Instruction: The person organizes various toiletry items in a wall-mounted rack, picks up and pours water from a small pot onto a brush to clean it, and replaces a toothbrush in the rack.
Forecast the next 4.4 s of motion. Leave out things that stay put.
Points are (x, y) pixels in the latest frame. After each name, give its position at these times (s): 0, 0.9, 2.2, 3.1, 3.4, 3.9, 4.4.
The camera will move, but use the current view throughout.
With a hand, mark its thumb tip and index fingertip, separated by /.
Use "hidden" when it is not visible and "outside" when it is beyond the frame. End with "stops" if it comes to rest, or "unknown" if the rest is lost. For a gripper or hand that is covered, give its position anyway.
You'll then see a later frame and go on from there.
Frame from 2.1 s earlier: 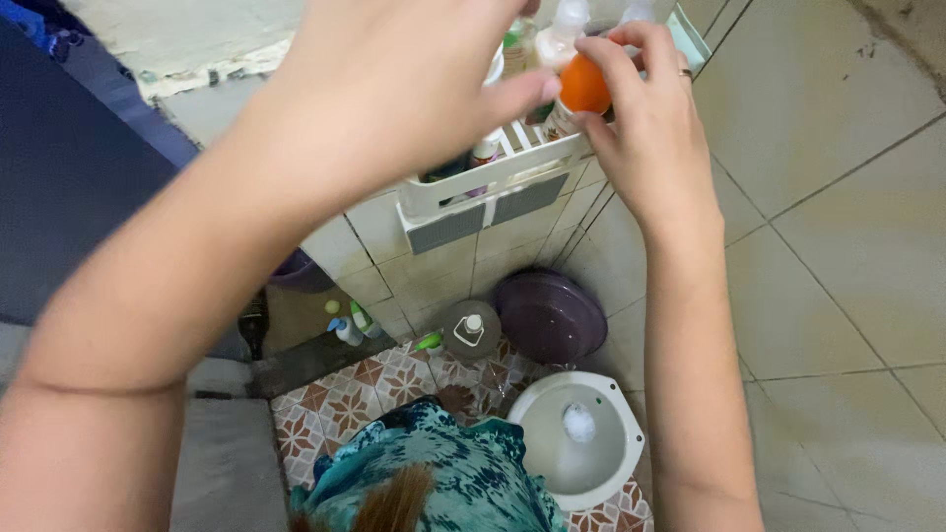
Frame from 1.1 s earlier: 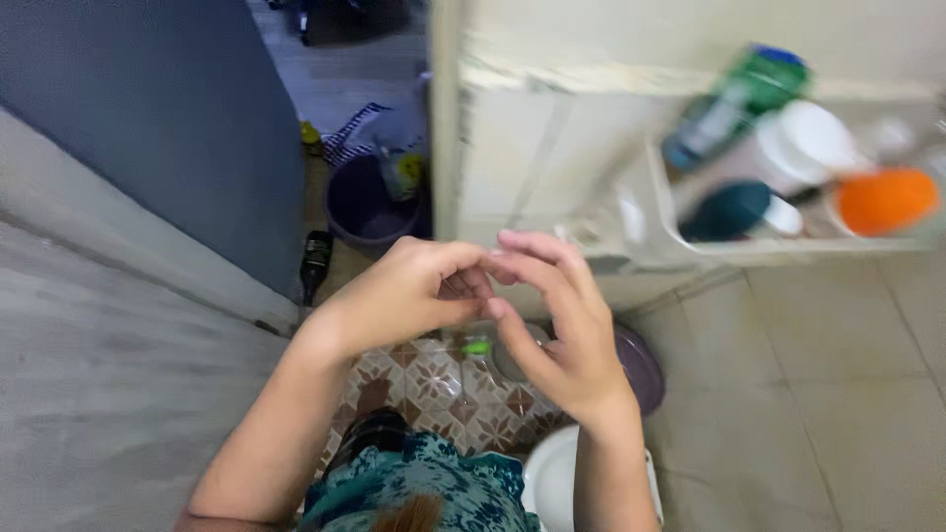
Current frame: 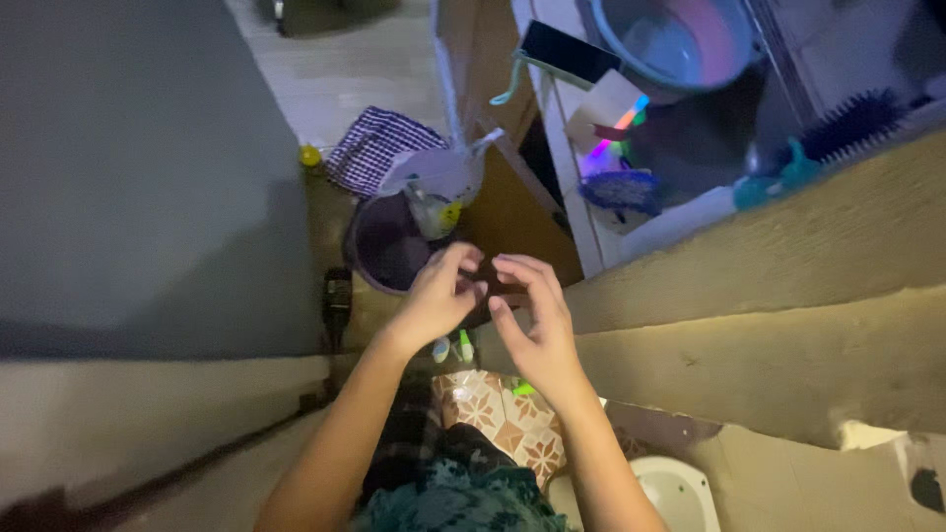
blue and white scrub brush: (621, 191) (649, 212) outside outside outside outside outside
left hand: (483, 288)/(479, 253) (617, 247)/(632, 192) (636, 508)/(678, 457) outside outside outside outside
right hand: (495, 303)/(500, 266) (550, 314)/(580, 288) (635, 484)/(689, 455) outside outside outside outside

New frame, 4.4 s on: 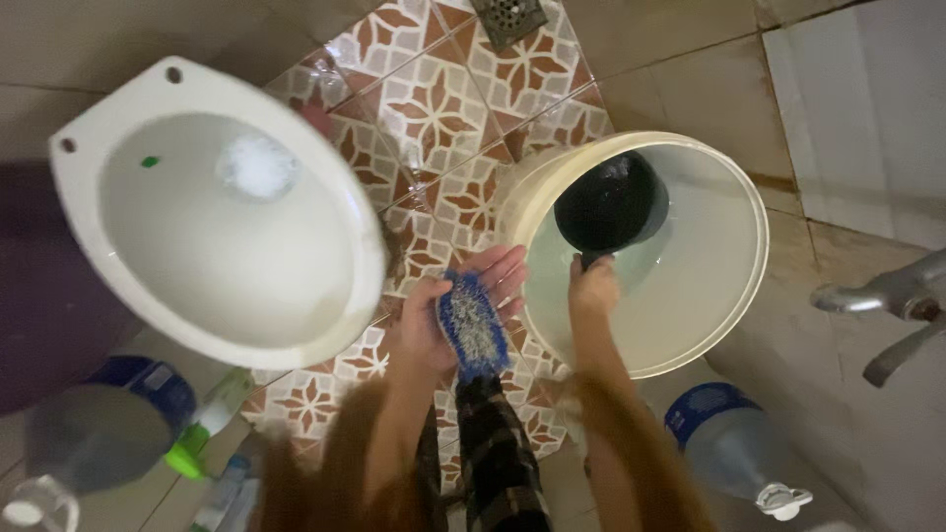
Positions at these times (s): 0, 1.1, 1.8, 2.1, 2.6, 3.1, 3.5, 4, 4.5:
blue and white scrub brush: (473, 324) (418, 460) (451, 448) (429, 462) (430, 406) (435, 416) outside hidden hidden
black water dipper: (609, 204) hidden outside outside (632, 404) (568, 328) outside hidden hidden
left hand: (445, 282)/(501, 248) (394, 387)/(425, 404) (447, 379)/(476, 392) (428, 391)/(473, 381) (349, 375)/(429, 366) (426, 396)/(449, 386) outside/(292, 475) unknown
right hand: (576, 260)/(595, 266) outside outside outside (599, 408)/(609, 396) (582, 367)/(599, 354) outside outside unknown

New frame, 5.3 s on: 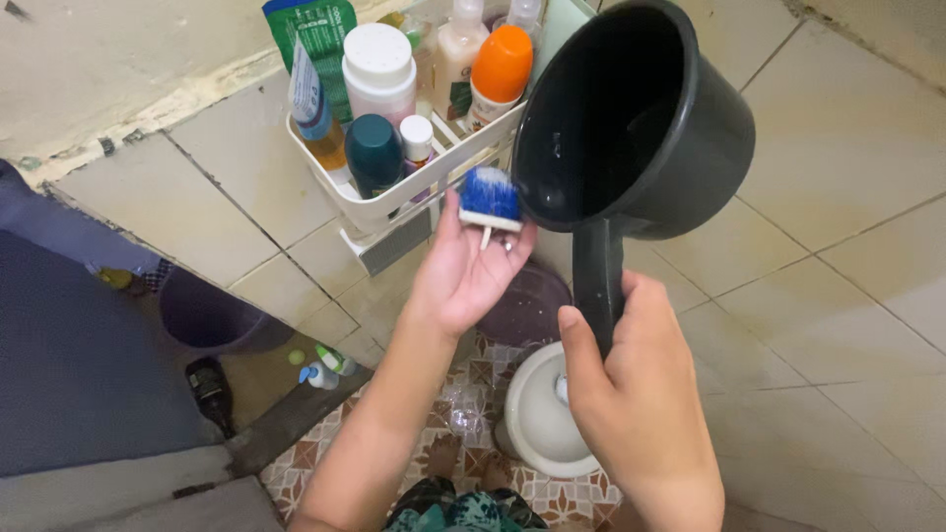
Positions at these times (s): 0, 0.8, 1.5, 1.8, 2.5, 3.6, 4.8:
blue and white scrub brush: (491, 202) (478, 236) (475, 226) (523, 257) (536, 295) (635, 471) (483, 388)
black water dipper: (628, 126) (661, 208) (680, 185) (659, 253) (656, 301) outside outside
left hand: (449, 187)/(500, 183) (474, 215)/(499, 218) (475, 206)/(492, 208) (544, 266)/(515, 245) (543, 332)/(524, 275) (631, 497)/(636, 443) (476, 417)/(481, 373)
right hand: (568, 312)/(604, 283) (624, 334)/(658, 320) (648, 331)/(674, 325) (677, 369)/(686, 370) (662, 403)/(667, 405) outside (503, 427)/(506, 415)

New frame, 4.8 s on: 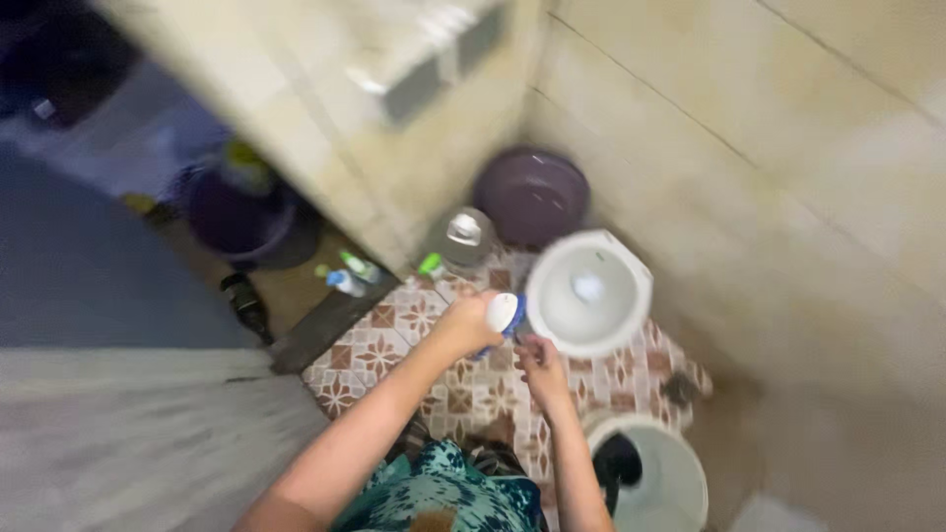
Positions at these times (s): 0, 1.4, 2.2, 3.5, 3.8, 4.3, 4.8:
blue and white scrub brush: (504, 315) (151, 94) (229, 46) outside outside outside outside
left hand: (500, 342)/(501, 302) (150, 102)/(133, 77) (238, 59)/(213, 35) outside outside outside outside
right hand: (525, 352)/(526, 341) (223, 183)/(225, 151) (264, 8)/(271, 5) outside outside outside outside

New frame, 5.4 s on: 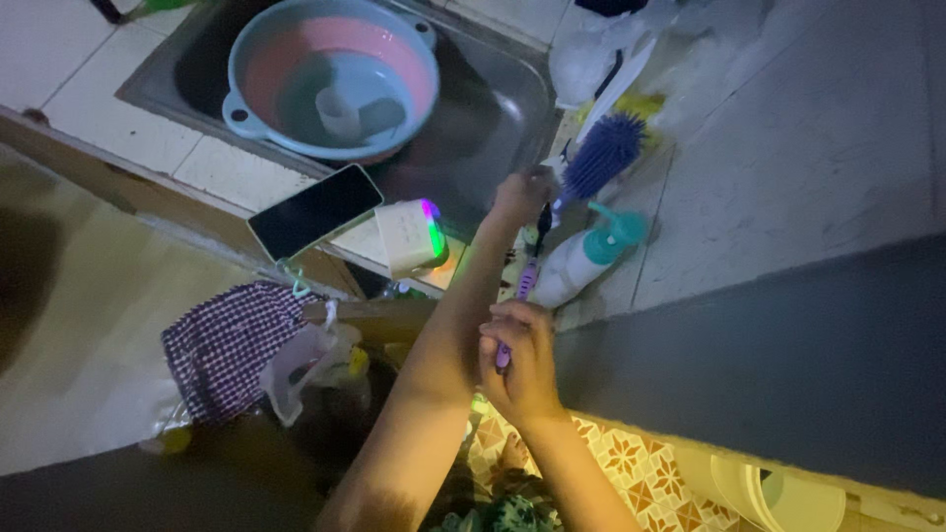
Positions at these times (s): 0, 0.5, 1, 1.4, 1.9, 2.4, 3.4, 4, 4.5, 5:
blue and white scrub brush: (550, 177) (547, 189) (565, 189) (551, 187) (552, 187) (552, 187) hidden hidden hidden hidden
purple and black toothbrush: (526, 281) (536, 279) (539, 276) (523, 275) (525, 287) (574, 347) outside outside outside outside
dark blue bottle brush: (597, 160) (601, 170) (638, 172) (638, 172) (638, 172) (638, 172) hidden hidden hidden hidden
left hand: (547, 183)/(544, 170) (549, 198)/(541, 166) (549, 207)/(558, 184) (542, 202)/(543, 196) (538, 217)/(532, 199) (559, 217)/(563, 226) outside outside/(891, 497) (885, 454)/(880, 429) (800, 394)/(803, 388)
right hand: (488, 334)/(491, 328) (498, 329)/(501, 321) (500, 326)/(505, 319) (492, 327)/(494, 319) (500, 344)/(501, 336) (548, 397)/(556, 398) outside outside outside outside

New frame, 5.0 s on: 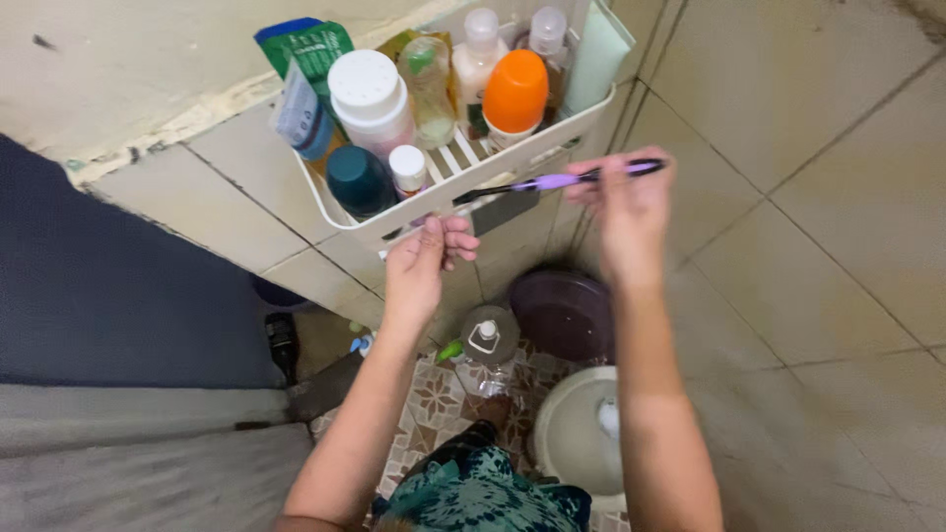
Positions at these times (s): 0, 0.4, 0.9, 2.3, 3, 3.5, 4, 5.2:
purple and black toothbrush: (559, 180) (588, 159) (538, 175) (541, 177) (531, 183) (572, 175) (604, 208) (605, 241)
small purple bottle with white cap: (409, 174) (409, 174) (409, 174) (424, 184) (429, 189) (449, 168) (463, 170) (463, 170)
left hand: (431, 220)/(465, 227) (430, 219)/(465, 227) (428, 218)/(467, 223) (434, 229)/(467, 236) (440, 227)/(473, 234) (443, 228)/(475, 235) (444, 226)/(477, 235) (465, 226)/(503, 225)
right hand: (621, 157)/(628, 155) (638, 126)/(647, 128) (599, 149)/(609, 148) (589, 148)/(596, 147) (561, 157)/(564, 156) (610, 156)/(620, 150) (629, 207)/(656, 209) (624, 244)/(667, 263)

